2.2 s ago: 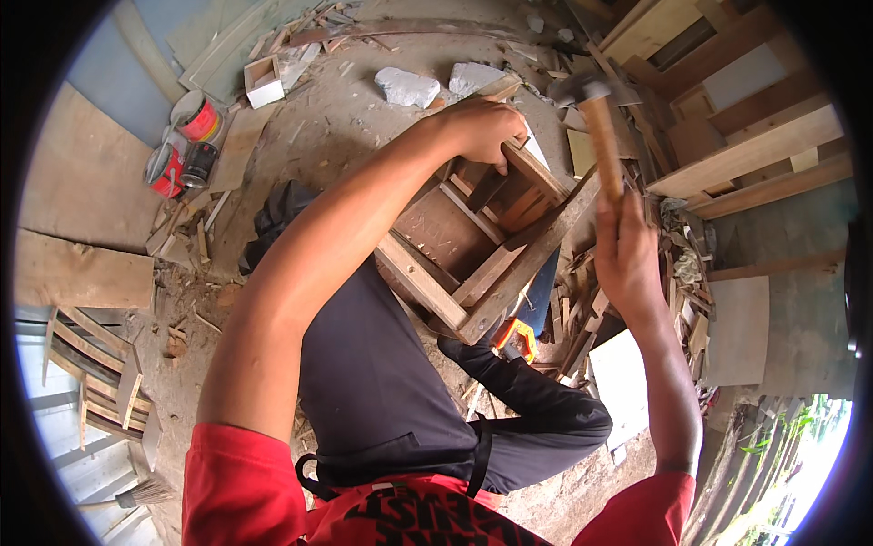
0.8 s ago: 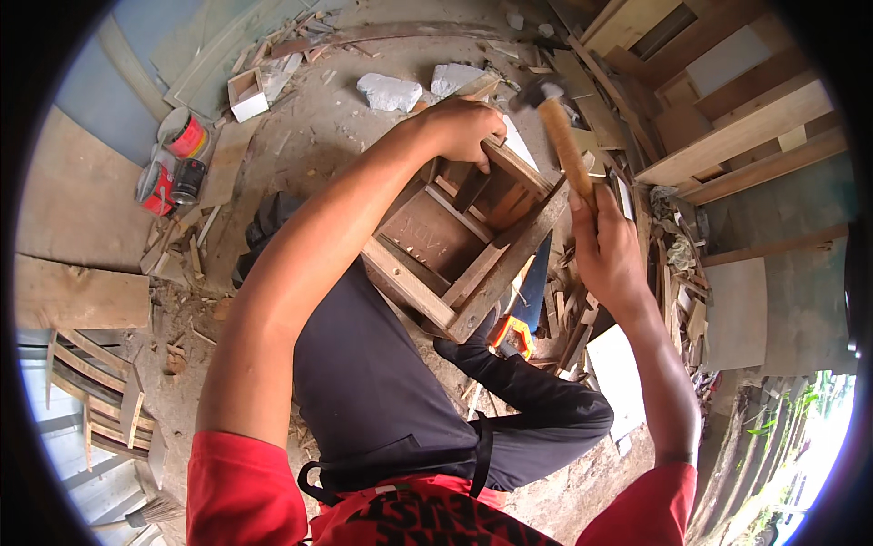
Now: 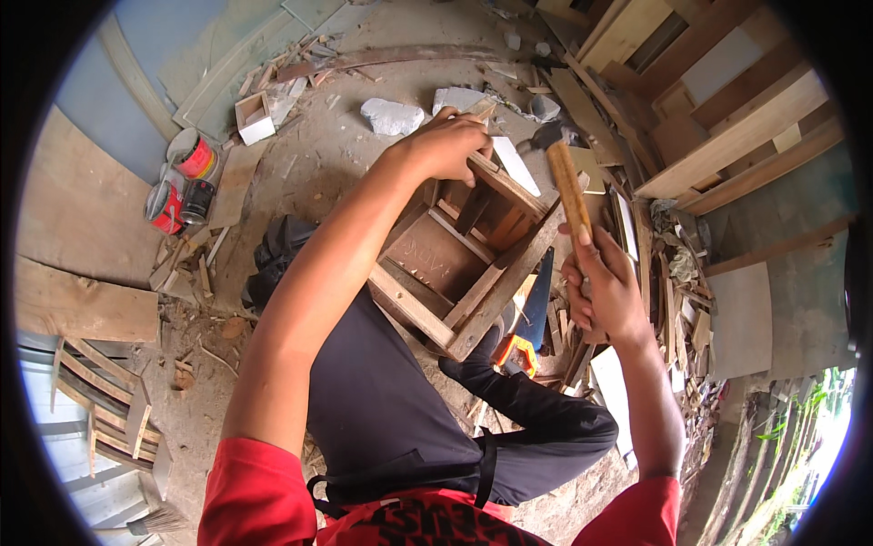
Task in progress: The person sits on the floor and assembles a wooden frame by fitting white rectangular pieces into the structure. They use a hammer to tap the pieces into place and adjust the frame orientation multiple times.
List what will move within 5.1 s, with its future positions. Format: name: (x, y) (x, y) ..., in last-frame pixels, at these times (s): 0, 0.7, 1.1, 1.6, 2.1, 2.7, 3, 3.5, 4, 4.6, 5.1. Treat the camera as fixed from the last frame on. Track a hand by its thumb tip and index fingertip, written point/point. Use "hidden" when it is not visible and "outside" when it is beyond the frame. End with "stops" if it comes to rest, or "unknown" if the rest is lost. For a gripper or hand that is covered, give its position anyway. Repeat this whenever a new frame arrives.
claw hammer with wooden handle: (572, 199) (541, 204) (565, 175) (553, 183) (547, 192) (546, 194) (543, 199) (567, 176) (540, 203) (545, 194) (544, 202)
left hand: (467, 185)/(483, 156) (484, 152)/(476, 102) (490, 157)/(455, 113) (489, 163)/(457, 113) (489, 162)/(461, 115) (481, 178)/(468, 116) (480, 192)/(456, 105) (484, 188)/(454, 102) (478, 185)/(454, 102) (480, 183)/(456, 102) (484, 184)/(458, 117)
right hand: (581, 233)/(563, 233) (556, 247)/(545, 245) (577, 228)/(566, 207) (573, 231)/(562, 215) (554, 252)/(547, 236) (561, 245)/(557, 231) (559, 243)/(555, 227) (564, 235)/(561, 228) (559, 228)/(547, 258) (558, 223)/(552, 259) (549, 245)/(562, 273)

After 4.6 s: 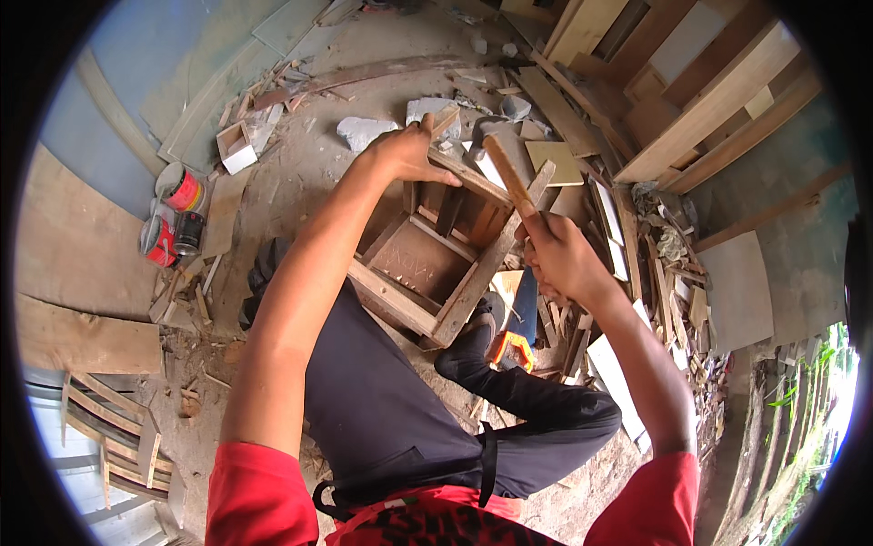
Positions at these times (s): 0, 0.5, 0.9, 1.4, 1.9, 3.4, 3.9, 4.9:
claw hammer with wooden handle: (514, 188) (519, 199) (548, 276) (601, 266) (626, 249) (557, 338) stops
wooden stool-like frame: (445, 232) (447, 234) (431, 274) (455, 242) (468, 220) (463, 245) (469, 236) (490, 220)
left hand: (455, 187)/(426, 113) (458, 187)/(429, 127) (402, 185)/(386, 185) (382, 180)/(370, 172) (392, 156)/(379, 144) (429, 220)/(396, 181) (495, 315)/(480, 300) (521, 158)/(518, 131)
right hand: (528, 213)/(528, 250) (523, 236)/(540, 262) (484, 309)/(511, 301) (509, 309)/(543, 286) (534, 292)/(566, 263) (510, 331)/(528, 321) (491, 341)/(513, 323) (479, 329)/(474, 337)

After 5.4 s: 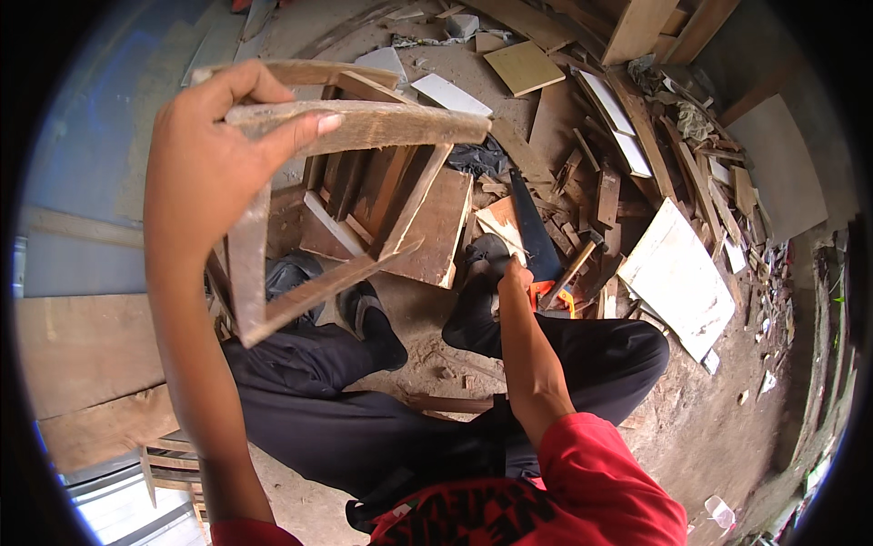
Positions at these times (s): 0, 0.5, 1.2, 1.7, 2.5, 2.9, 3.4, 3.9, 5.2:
wooden stool-like frame: (348, 191) (359, 156) (341, 185) (342, 226) (375, 235) (375, 231) (378, 230) (368, 227) (388, 267)
small board with peeling white paint: (502, 227) (512, 202) (527, 270) (404, 258) (354, 264) (347, 260) (342, 255) (355, 254) (376, 255)
left hand: (314, 131)/(277, 112) (356, 59)/(297, 48) (461, 271)/(378, 237) (458, 343)/(404, 324) (454, 372)/(426, 357) (462, 367)/(430, 350) (457, 368)/(432, 356) (460, 348)/(416, 328) (348, 258)/(351, 264)
right hand: (512, 254)/(512, 272) (526, 216)/(521, 221) (557, 291)/(554, 283) (500, 251)/(493, 242) (480, 272)/(481, 256) (476, 259)/(479, 239) (478, 251)/(470, 246) (477, 251)/(464, 256) (474, 251)/(472, 240)

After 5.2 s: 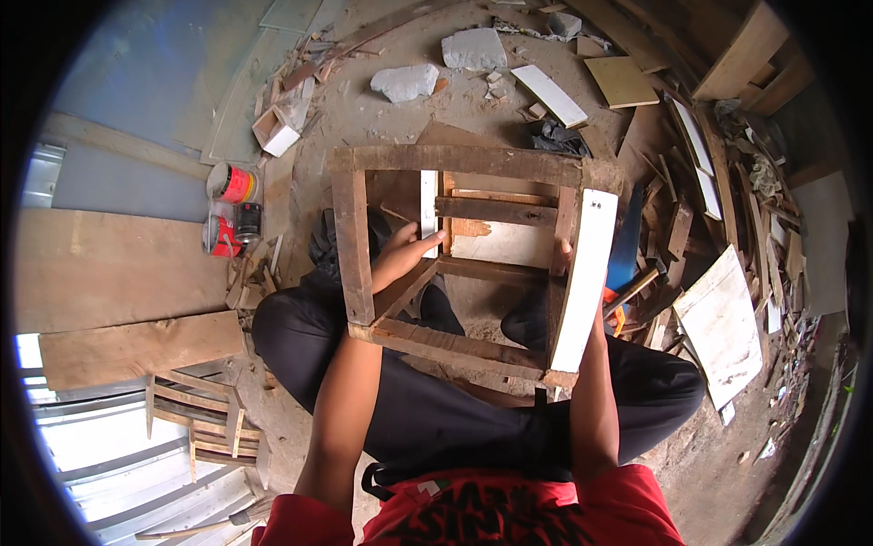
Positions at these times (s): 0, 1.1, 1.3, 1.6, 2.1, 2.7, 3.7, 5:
wooden stool-like frame: (477, 246) (493, 248) (499, 241) (498, 242) (496, 243) (503, 240) (502, 240) (498, 247)
left hand: (439, 227)/(437, 234) (452, 223)/(448, 233) (455, 220)/(450, 229) (457, 221)/(447, 233) (454, 224)/(447, 228) (450, 220)/(439, 218) (447, 221)/(439, 216) (437, 209)/(440, 214)
right hand: (565, 252)/(564, 241) (574, 255)/(571, 252) (582, 250)/(577, 245) (578, 242)/(571, 238) (573, 239)/(567, 237) (568, 238)/(563, 239) (576, 239)/(569, 242) (578, 242)/(570, 241)

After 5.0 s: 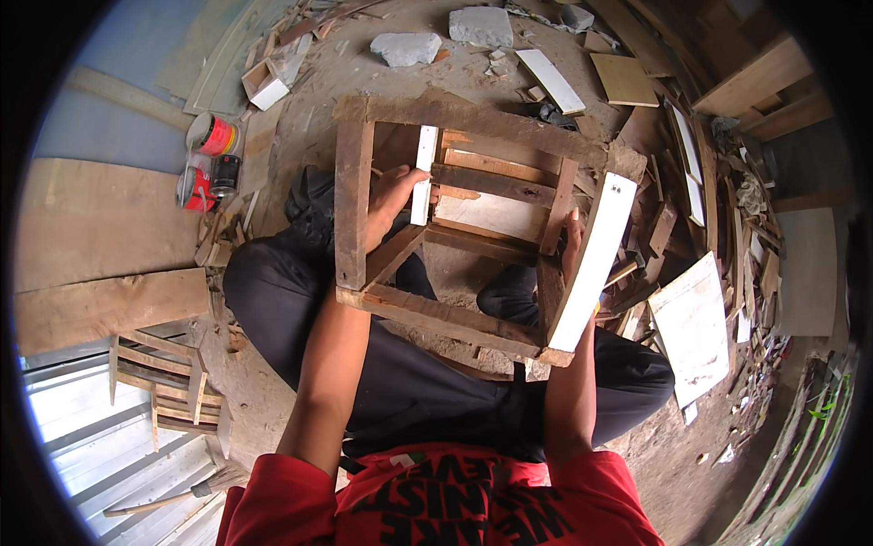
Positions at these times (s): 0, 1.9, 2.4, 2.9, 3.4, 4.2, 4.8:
wooden stool-like frame: (484, 218) (504, 222) (505, 213) (501, 213) (501, 213) (509, 215) (510, 214)
small board with peeling white paint: (491, 202) (522, 227) (496, 215) (492, 210) (512, 231) (470, 192) (475, 194)
left hand: (427, 173)/(428, 179) (428, 160)/(418, 165) (433, 155)/(418, 156) (431, 156)/(424, 160) (429, 155)/(421, 158) (437, 156)/(421, 147) unknown
right hand: (565, 223)/(556, 221) (588, 262)/(582, 258) (553, 244)/(556, 236) (547, 239)/(550, 230) (567, 196)/(563, 185) (504, 143)/(506, 133) (489, 169)/(501, 132)

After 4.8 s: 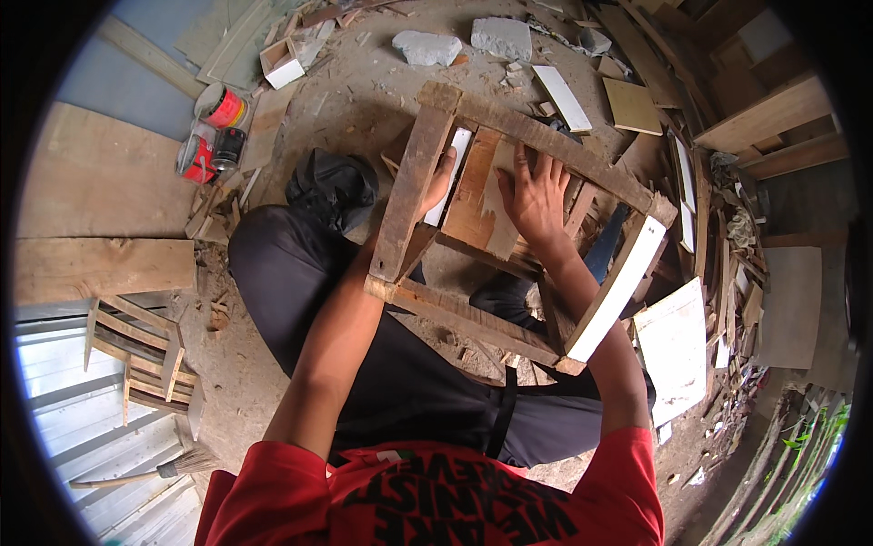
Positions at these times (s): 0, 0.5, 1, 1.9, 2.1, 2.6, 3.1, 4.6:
wooden stool-like frame: (515, 221) (516, 220) (516, 222) (545, 141) (532, 130) (543, 165) (535, 173) (480, 116)
small board with peeling white paint: (488, 195) (490, 193) (496, 194) (506, 141) (498, 131) (524, 180) (562, 192) (478, 148)
right hand: (504, 174)/(521, 141) (491, 239)/(508, 157) (534, 205)/(550, 184) (538, 122)/(542, 132) (529, 98)/(536, 111) (583, 180)/(563, 168) (590, 226)/(580, 223) (507, 163)/(522, 159)

